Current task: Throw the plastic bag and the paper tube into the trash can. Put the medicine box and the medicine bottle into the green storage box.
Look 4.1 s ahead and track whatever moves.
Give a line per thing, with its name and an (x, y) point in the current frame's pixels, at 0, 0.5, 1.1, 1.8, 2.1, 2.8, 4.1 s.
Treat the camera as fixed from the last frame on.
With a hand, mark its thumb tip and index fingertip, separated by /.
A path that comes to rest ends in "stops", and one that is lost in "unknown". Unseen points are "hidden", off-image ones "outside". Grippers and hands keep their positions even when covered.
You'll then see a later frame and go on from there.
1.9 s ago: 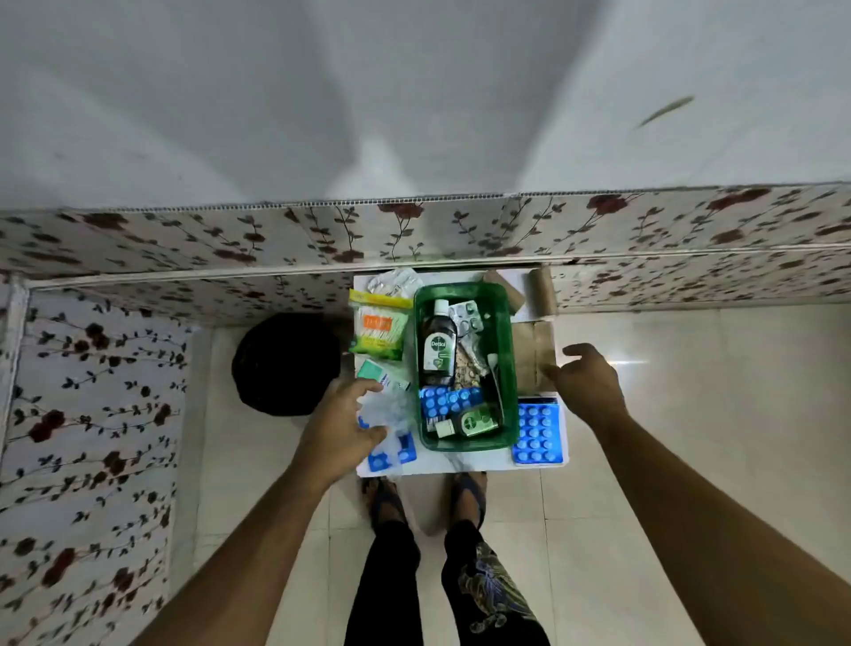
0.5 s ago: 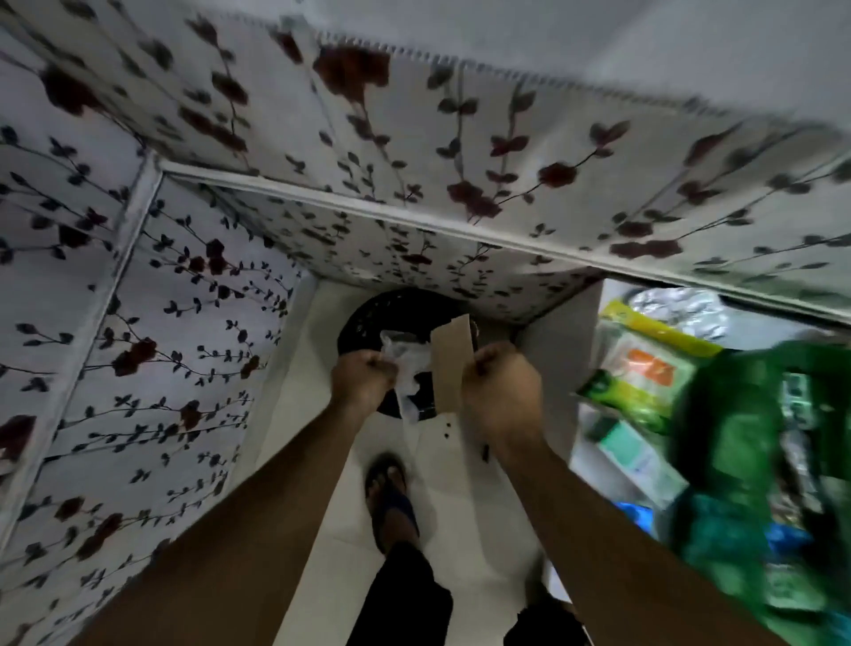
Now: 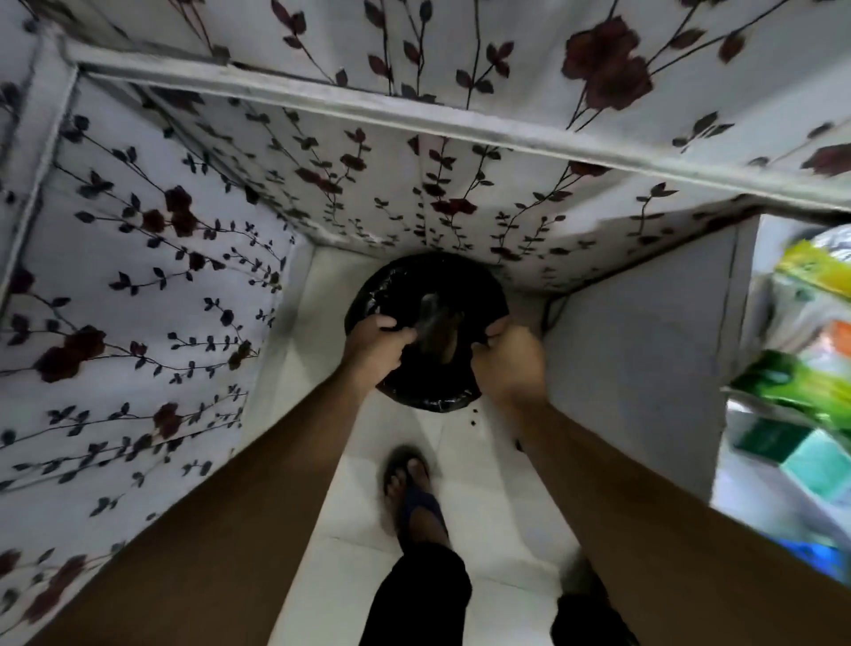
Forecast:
white and green medicine box: (811, 459) (813, 467) (816, 475) outside outside outside outside
small round-cornered jar: hidden (797, 629) (797, 629) (797, 629) (797, 629) (797, 629) outside
left hand: (417, 335)/(402, 328) (693, 430)/(689, 413) outside/(840, 441) outside outside outside outside
right hand: (484, 344)/(491, 337) outside outside outside outside outside outside

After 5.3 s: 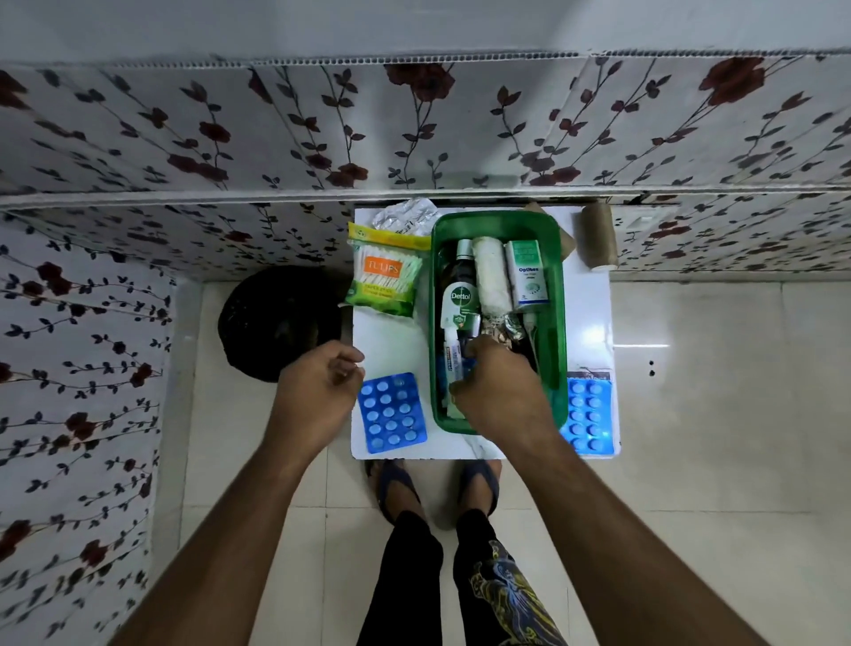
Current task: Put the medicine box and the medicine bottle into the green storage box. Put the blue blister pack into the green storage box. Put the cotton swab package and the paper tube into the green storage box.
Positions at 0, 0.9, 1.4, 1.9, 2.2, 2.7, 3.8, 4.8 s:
blue blister pack: (392, 412) (385, 410) (506, 359) (506, 386) (507, 384) (467, 379) hidden hidden
blue blister pack: (588, 416) (580, 414) (579, 419) (585, 418) (597, 416) (511, 366) (488, 384) (488, 384)
yellow-green cotton swab package: (386, 270) (386, 270) (386, 270) (386, 270) (386, 270) (386, 270) (391, 267) (496, 250)
brown paper tube: (598, 236) (598, 236) (598, 236) (598, 236) (598, 236) (598, 236) (596, 228) (635, 260)
left hand: (358, 373)/(365, 361) (374, 409)/(361, 394) (488, 330)/(495, 314) (483, 362)/(480, 344) (495, 349)/(486, 330) (378, 331)/(392, 309) (418, 311)/(368, 244) (516, 288)/(467, 235)
right hand: (463, 386)/(464, 360) (595, 413)/(614, 395) (595, 416)/(607, 395) (600, 411)/(619, 398) (619, 413)/(624, 407) (540, 366)/(533, 327) (601, 228)/(606, 239) (643, 262)/(641, 249)

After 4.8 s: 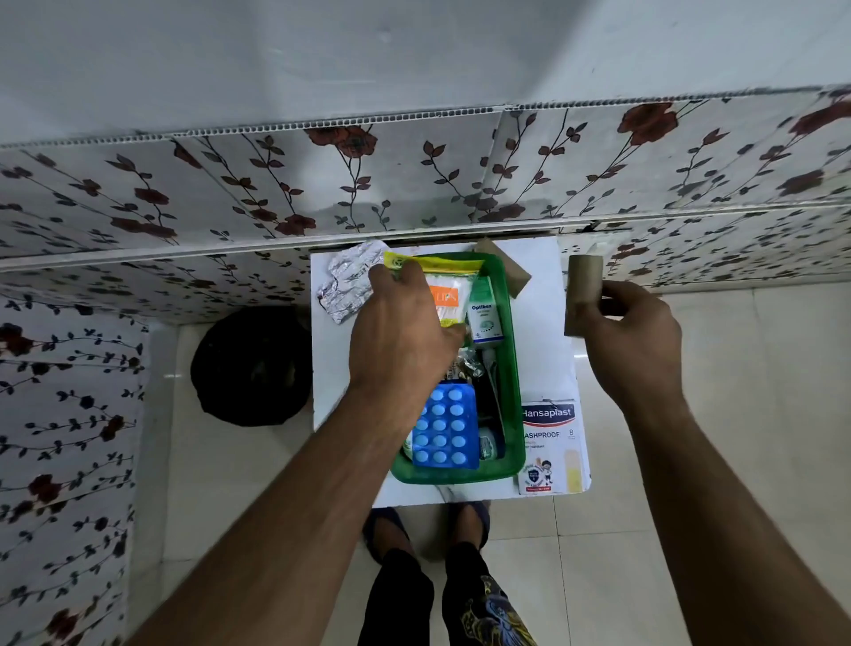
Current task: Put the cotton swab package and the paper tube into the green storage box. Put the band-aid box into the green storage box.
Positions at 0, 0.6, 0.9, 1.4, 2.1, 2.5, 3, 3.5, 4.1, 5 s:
yellow-green cotton swab package: (441, 293) (448, 307) (445, 306) (425, 302) (424, 311) stops
brown paper tube: (582, 294) (562, 308) (533, 320) (469, 291) (477, 311) stops
brown paper tube: (507, 266) (507, 266) (507, 266) (507, 266) (507, 266) (489, 254) (542, 280) (556, 333) (507, 354) (404, 406)
silver foil blister pack: (348, 280) (348, 280) (348, 280) (348, 280) (348, 280) (358, 264) (383, 331) (472, 413) (475, 424) (453, 435)
left hand: (467, 329)/(415, 278) (451, 354)/(424, 284) (457, 349)/(419, 293) (432, 343)/(398, 289) (342, 278)/(331, 262) (362, 293)/(333, 264) (339, 336)/(342, 310) (416, 427)/(429, 403) (407, 410)/(422, 392) (385, 349)/(389, 346)
right hand: (589, 296)/(588, 282) (567, 302)/(568, 287) (529, 318)/(546, 282) (455, 297)/(502, 270) (525, 263)/(532, 257) (494, 261)/(500, 261) (554, 283)/(553, 281) (569, 341)/(565, 329) (511, 367)/(513, 346) (404, 387)/(419, 396)

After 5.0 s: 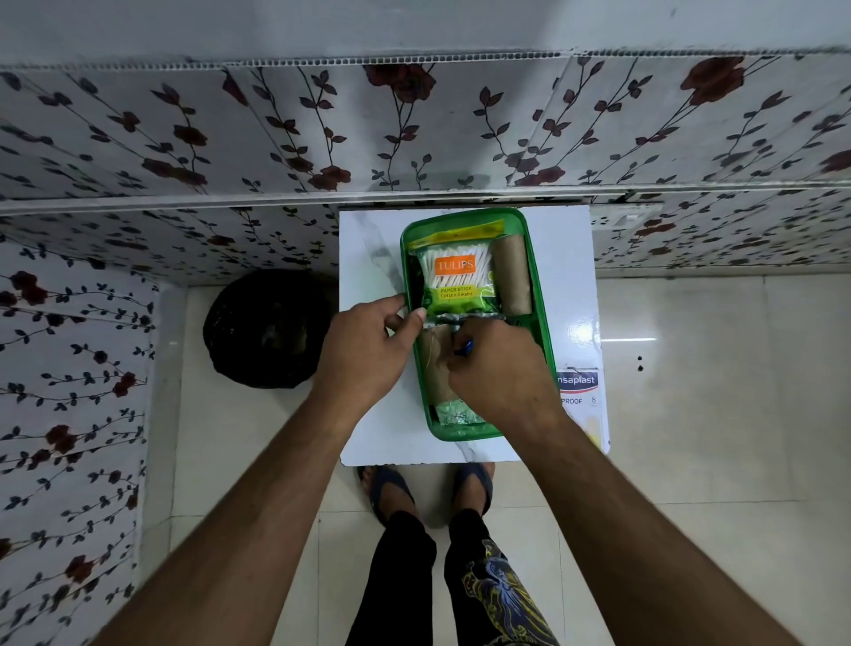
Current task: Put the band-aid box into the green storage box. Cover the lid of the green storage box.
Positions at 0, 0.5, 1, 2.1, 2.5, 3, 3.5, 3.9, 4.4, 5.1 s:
Hansaplast band-aid box: (580, 402) (580, 402) (594, 412) (470, 284) (464, 283) (456, 281) (456, 281) (456, 281) (456, 281) hidden
Hansaplast band-aid box: hidden hidden (543, 418) (570, 413) (598, 399) (482, 372) (479, 375) (482, 372) (482, 372) hidden
green storage box: (479, 324) (479, 324) (479, 324) (479, 324) (479, 324) (479, 324) (479, 324) (482, 321) (540, 320) (533, 319)
green lid with yellow label: hidden hidden hidden hidden hidden hidden hidden hidden (399, 336) (450, 318)
left hand: (423, 305)/(425, 304) (443, 274)/(445, 251) (579, 302)/(595, 294) (452, 275)/(432, 236) (462, 295)/(429, 255) (392, 310)/(390, 282) (390, 328)/(395, 308) (411, 336)/(415, 328) (371, 320)/(354, 340) (524, 311)/(494, 314)
right hand: (441, 344)/(453, 354) (583, 392)/(619, 374) (602, 406)/(615, 399) (573, 406)/(599, 378) (630, 384)/(626, 374) (511, 358)/(508, 336) (515, 350)/(531, 306) (558, 336)/(553, 344) (610, 347)/(597, 350) (570, 341)/(543, 340)

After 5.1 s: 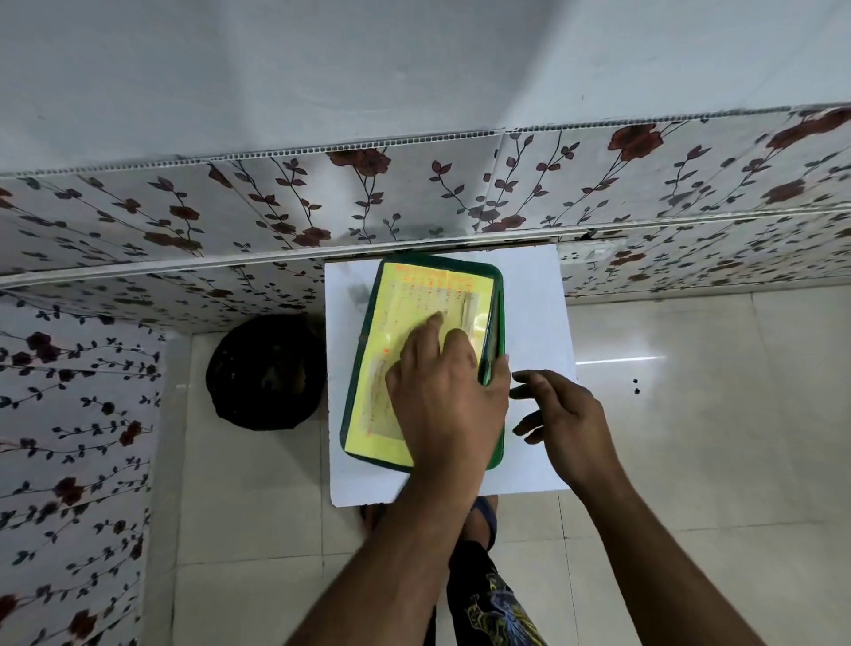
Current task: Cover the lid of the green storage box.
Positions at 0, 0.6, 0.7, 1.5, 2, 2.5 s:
green storage box: (496, 360) (446, 367) stops
green lid with yellow label: (420, 362) (445, 365) (444, 366) (449, 366) stops
left hand: (487, 352)/(460, 356) (415, 342)/(397, 310) (415, 326)/(390, 300) (406, 248)/(421, 264) (424, 446)/(410, 384) (429, 447)/(414, 390)
right hand: (537, 376)/(514, 376) (492, 370)/(495, 344) (498, 356)/(503, 330) (500, 260)/(478, 275) (476, 451)/(485, 390) (486, 445)/(494, 377)

